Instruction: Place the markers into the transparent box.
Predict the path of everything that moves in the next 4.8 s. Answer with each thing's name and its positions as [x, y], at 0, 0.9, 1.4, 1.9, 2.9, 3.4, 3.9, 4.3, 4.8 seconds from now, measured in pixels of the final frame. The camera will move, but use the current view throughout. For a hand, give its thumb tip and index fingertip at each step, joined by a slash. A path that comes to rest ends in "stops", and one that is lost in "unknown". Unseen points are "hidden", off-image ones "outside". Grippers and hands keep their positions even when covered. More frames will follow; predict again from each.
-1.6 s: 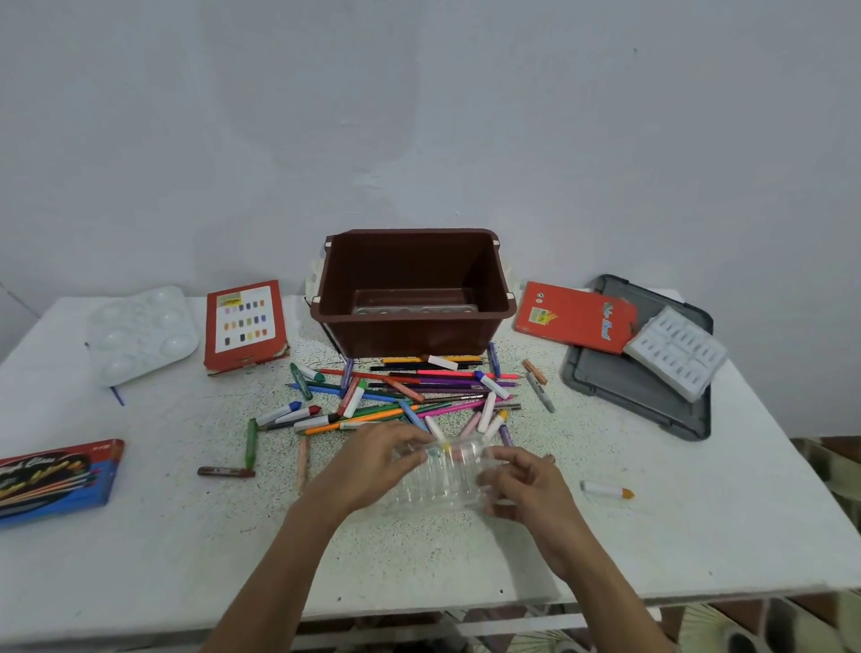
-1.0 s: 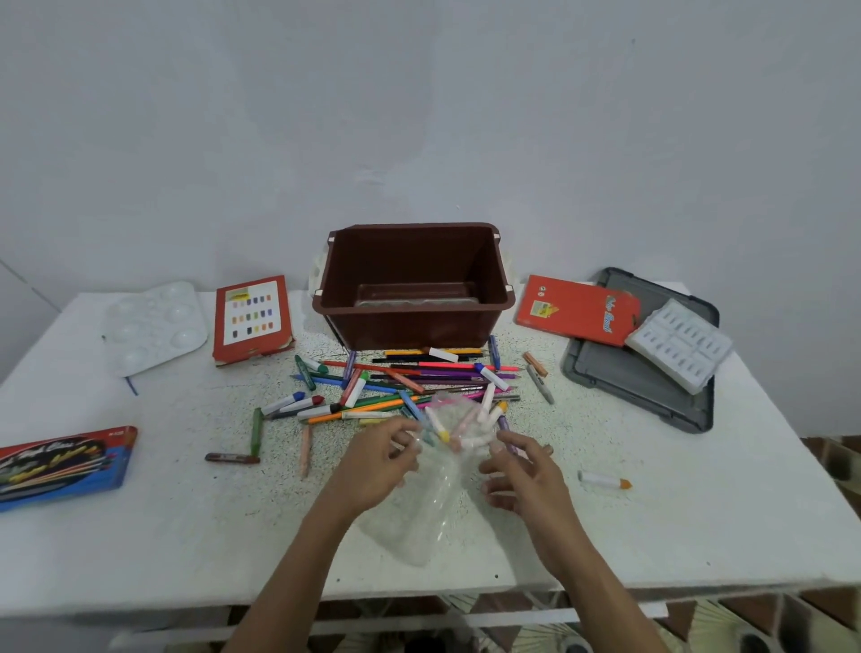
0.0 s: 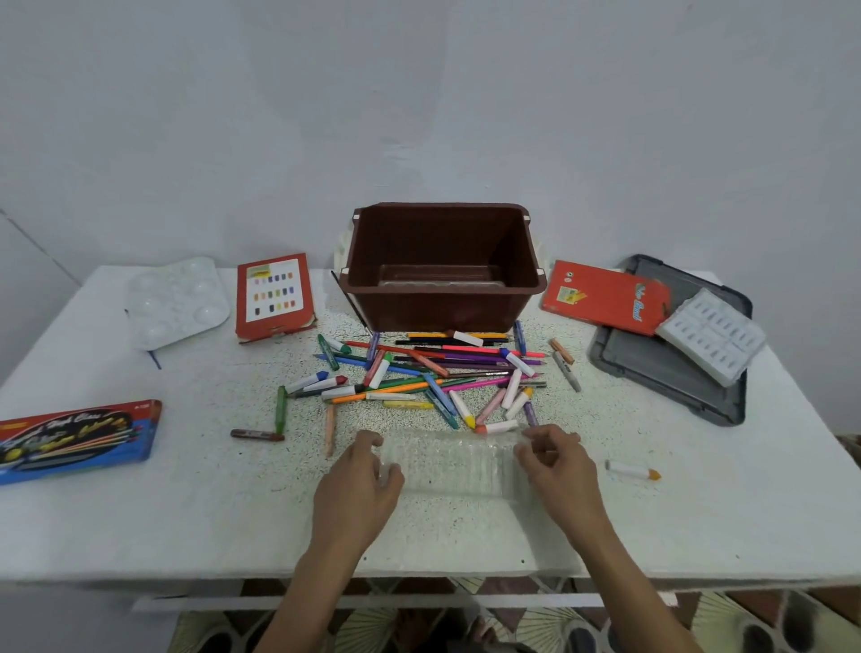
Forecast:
white marker with ochre cap: [632, 470] [632, 470] [620, 460] [614, 445] [505, 463] [504, 465] [509, 470] stops
white marker with orange cap: [496, 427] [496, 427] [496, 427] [496, 427] [496, 427] [496, 427] [496, 427] [487, 430] [488, 411]
left hand: [396, 460]/[382, 437] [444, 481]/[426, 435] [443, 485]/[424, 439] [445, 487]/[425, 437] [444, 484]/[423, 437] stops
right hand: [519, 443]/[522, 435] [544, 444]/[532, 434] [619, 454]/[620, 465] [619, 463]/[614, 451] [511, 460]/[500, 424] [510, 461]/[500, 442] [486, 425]/[477, 419] [489, 425]/[485, 422] [493, 413]/[486, 408]

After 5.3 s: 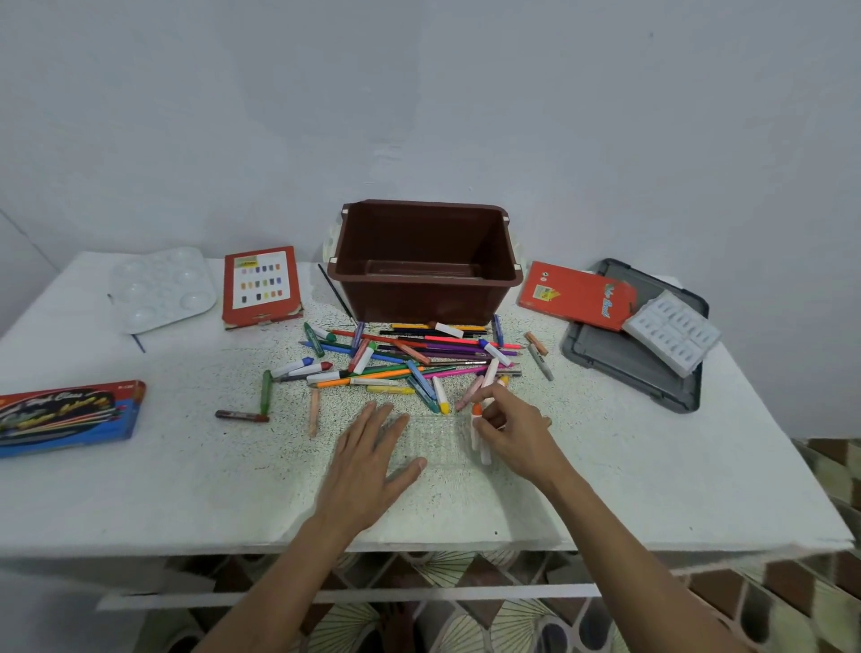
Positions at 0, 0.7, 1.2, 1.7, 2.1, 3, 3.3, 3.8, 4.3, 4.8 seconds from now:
white marker with orange cap: [476, 425] [476, 443] stops
white marker with golden yellow cap: [496, 389] [496, 389] [496, 389] [502, 383] [501, 381] [469, 436] [467, 440] [468, 443] stops
right hand: [477, 416]/[470, 408] [474, 433]/[471, 424] [500, 404]/[496, 401] [499, 383]/[498, 380] [501, 380]/[495, 385] [460, 420]/[464, 413] [460, 424]/[465, 409] [460, 429]/[466, 422] [481, 392]/[479, 391] [483, 377]/[475, 374]

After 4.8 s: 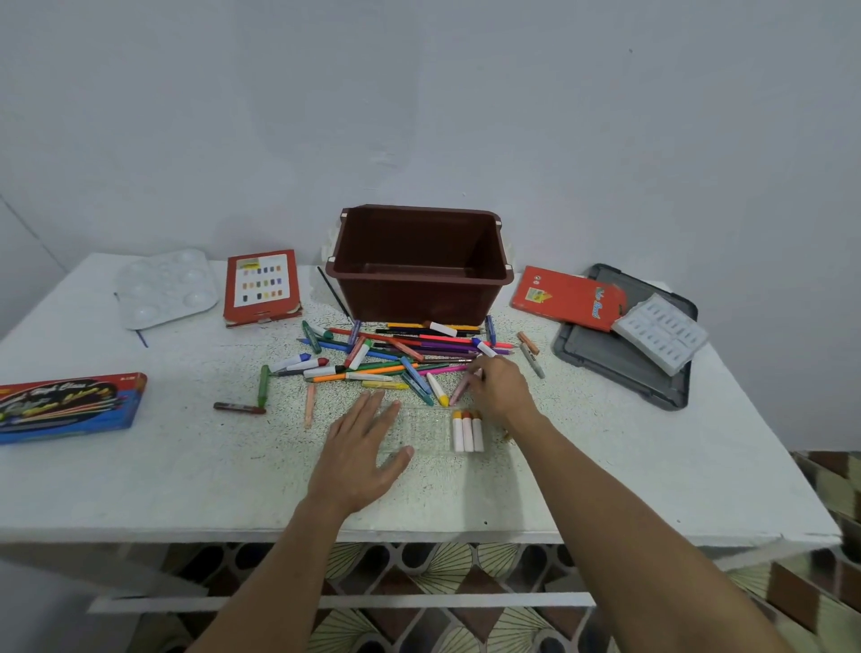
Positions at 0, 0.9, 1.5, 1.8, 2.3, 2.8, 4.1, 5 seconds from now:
all-white marker: [479, 372] [450, 429] [447, 426] [446, 423] [448, 432] stops
white marker with lemon yellow cap: [437, 389] [437, 389] [437, 389] [437, 389] [436, 388] [444, 376] [439, 429] [439, 431]
right hand: [475, 373]/[468, 371] [445, 420]/[452, 405] [443, 421]/[451, 404] [443, 418]/[451, 402] [445, 388]/[455, 392] [453, 383]/[453, 378] [436, 415]/[436, 403] [474, 369]/[471, 370]

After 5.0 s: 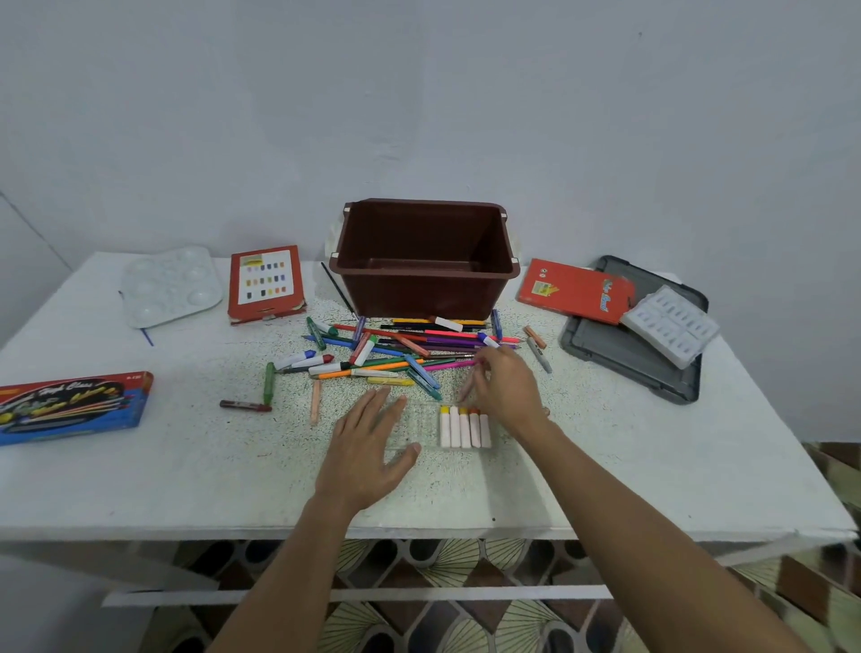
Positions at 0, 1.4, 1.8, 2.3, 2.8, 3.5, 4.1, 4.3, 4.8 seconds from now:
white marker with dark blue cap: [488, 342] [463, 354] [436, 412] [435, 421] stops
right hand: [480, 364]/[477, 365] [455, 370]/[458, 338] [438, 413]/[430, 392] [431, 423]/[433, 413] [431, 418]/[436, 421] [536, 338]/[538, 349] [471, 324]/[466, 323] [461, 321]/[452, 316] [447, 327]/[443, 303]

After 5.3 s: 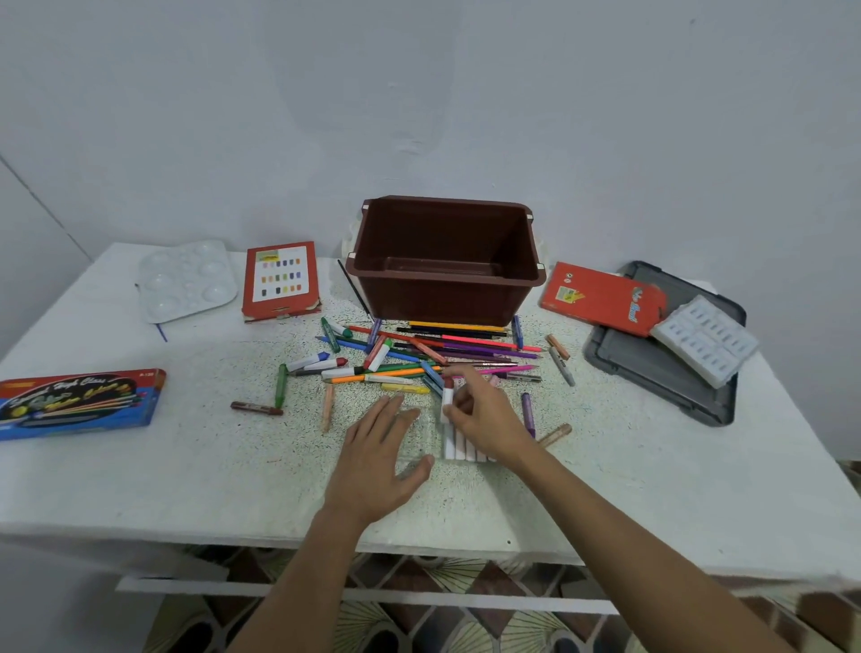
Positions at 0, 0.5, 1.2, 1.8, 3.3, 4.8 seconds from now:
white marker with brown cap: [448, 401] [440, 432] stops
white marker with green cap: [379, 355] [379, 355] [379, 355] [379, 355] [412, 386] [429, 435]
left hand: [429, 453]/[418, 406] [428, 453]/[417, 406] [429, 452]/[417, 405] [425, 446]/[415, 406] [417, 393]/[409, 366] [417, 425]/[417, 402]
right hand: [446, 405]/[441, 373] [441, 426]/[435, 399] [442, 440]/[441, 426] [466, 468]/[469, 429] stops

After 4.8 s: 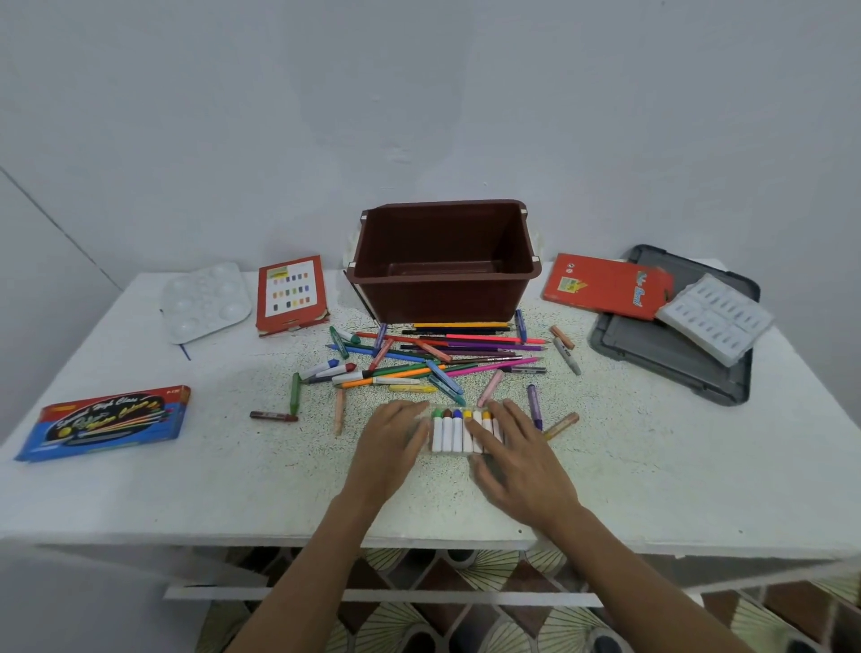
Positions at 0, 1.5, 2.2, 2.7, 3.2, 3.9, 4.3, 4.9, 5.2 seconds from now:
white marker with black cap: [351, 377] [429, 425] stops
white marker with red cap: [336, 370] [336, 370] [336, 370] [341, 369] [346, 367] [398, 394] [417, 421] stops
left hand: [424, 422]/[424, 400] [427, 420]/[430, 394] [423, 431]/[424, 413] [353, 372]/[352, 364] [337, 363]/[342, 355] [401, 384]/[400, 370] [426, 415]/[417, 396] [419, 428]/[412, 406] [417, 430]/[411, 411]

